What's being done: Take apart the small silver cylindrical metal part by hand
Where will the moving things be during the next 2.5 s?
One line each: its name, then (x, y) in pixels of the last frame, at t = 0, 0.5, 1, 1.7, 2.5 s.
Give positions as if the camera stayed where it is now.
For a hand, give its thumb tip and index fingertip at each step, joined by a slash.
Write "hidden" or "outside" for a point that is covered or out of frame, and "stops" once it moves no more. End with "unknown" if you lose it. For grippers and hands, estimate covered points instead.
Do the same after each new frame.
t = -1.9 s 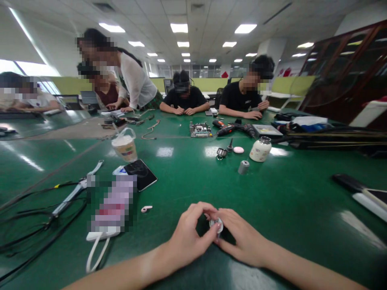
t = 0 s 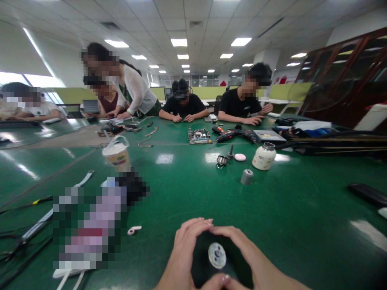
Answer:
left hand: (218, 271)/(213, 228) (217, 276)/(211, 256) stops
right hand: (227, 273)/(213, 235) (248, 242)/(250, 256) unknown

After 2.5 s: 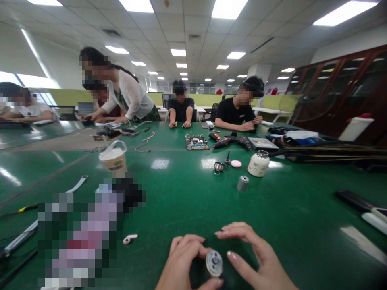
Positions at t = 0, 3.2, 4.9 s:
left hand: (215, 282)/(208, 264) (221, 283)/(209, 263) (223, 287)/(210, 263)
right hand: (230, 251)/(225, 242) (215, 255)/(217, 254) (217, 258)/(214, 255)

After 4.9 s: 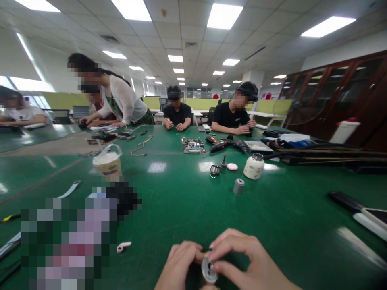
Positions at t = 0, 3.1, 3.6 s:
left hand: outside/(207, 271) (215, 285)/(204, 269) outside/(207, 270)
right hand: (213, 264)/(210, 262) (246, 226)/(247, 266) (247, 231)/(246, 274)

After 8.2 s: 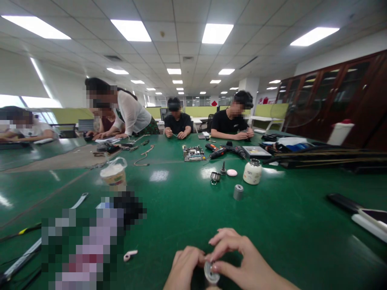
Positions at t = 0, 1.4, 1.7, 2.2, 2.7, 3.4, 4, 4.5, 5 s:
left hand: outside/(206, 273) outside/(212, 258) (217, 269)/(223, 262) (219, 273)/(220, 267) (193, 229)/(193, 229) (213, 262)/(214, 258) (210, 275)/(219, 253) (214, 267)/(215, 247) (221, 279)/(216, 239)

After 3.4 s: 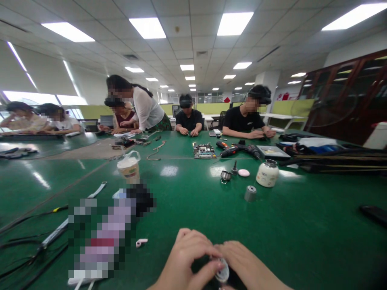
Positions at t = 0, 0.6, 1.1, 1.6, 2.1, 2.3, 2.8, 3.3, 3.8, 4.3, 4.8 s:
left hand: (221, 262)/(223, 259) (218, 275)/(228, 255) (222, 267)/(224, 248) (229, 281)/(225, 240) (218, 264)/(224, 250) (220, 266)/(223, 246) (228, 269)/(225, 260) (203, 234)/(202, 218) (205, 236)/(208, 222) (203, 236)/(203, 232) (219, 269)/(223, 261)
right hand: outside/(210, 262) outside/(211, 263) outside/(209, 263) outside/(211, 264) outside/(212, 266) outside/(212, 266) (214, 287)/(214, 267) outside/(210, 257) outside/(209, 256) outside/(210, 258) outside/(212, 269)

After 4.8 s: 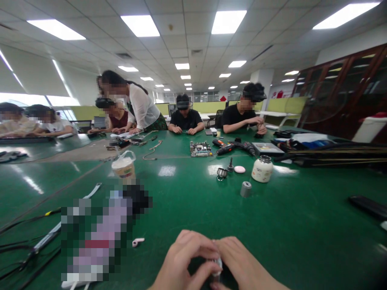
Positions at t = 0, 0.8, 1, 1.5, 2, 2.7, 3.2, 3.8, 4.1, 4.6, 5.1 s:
left hand: (215, 263)/(219, 254) (212, 262)/(219, 230) (214, 263)/(218, 227) (210, 243)/(210, 228) (195, 230)/(198, 210) (214, 263)/(220, 243) (211, 265)/(224, 245) (212, 260)/(221, 243) (210, 255)/(224, 243) (194, 224)/(197, 214) (202, 235)/(205, 218)

